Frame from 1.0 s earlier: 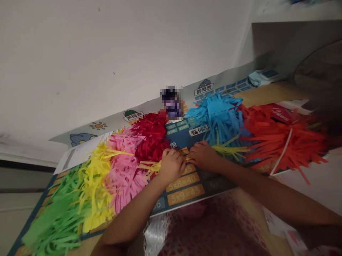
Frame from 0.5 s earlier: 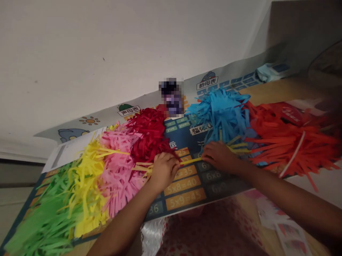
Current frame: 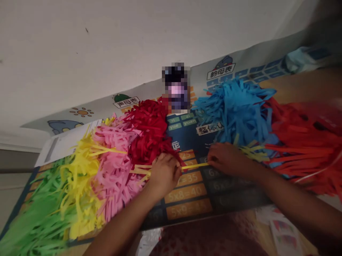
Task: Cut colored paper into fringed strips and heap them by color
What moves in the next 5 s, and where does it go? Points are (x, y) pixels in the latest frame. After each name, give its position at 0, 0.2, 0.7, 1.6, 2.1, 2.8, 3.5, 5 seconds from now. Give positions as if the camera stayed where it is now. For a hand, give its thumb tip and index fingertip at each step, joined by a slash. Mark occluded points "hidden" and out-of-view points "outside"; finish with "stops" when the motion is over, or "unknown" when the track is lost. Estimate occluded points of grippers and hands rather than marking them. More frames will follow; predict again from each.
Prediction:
yellow fringed paper strip: (193, 166) (198, 166) (194, 161) (173, 222) outside (169, 204) (176, 205) (176, 204)
left hand: (179, 167)/(179, 166) (188, 171)/(195, 168) (195, 171)/(194, 169) (182, 201)/(189, 186) (179, 220)/(184, 200) (174, 163)/(180, 166) (180, 162)/(186, 167) (179, 161)/(181, 163)
right hand: (209, 160)/(211, 162) (209, 160)/(208, 162) (198, 166)/(199, 167) (196, 240)/(182, 203) (175, 212)/(173, 209) (199, 134)/(196, 131) (199, 133)/(197, 132) (197, 129)/(195, 127)

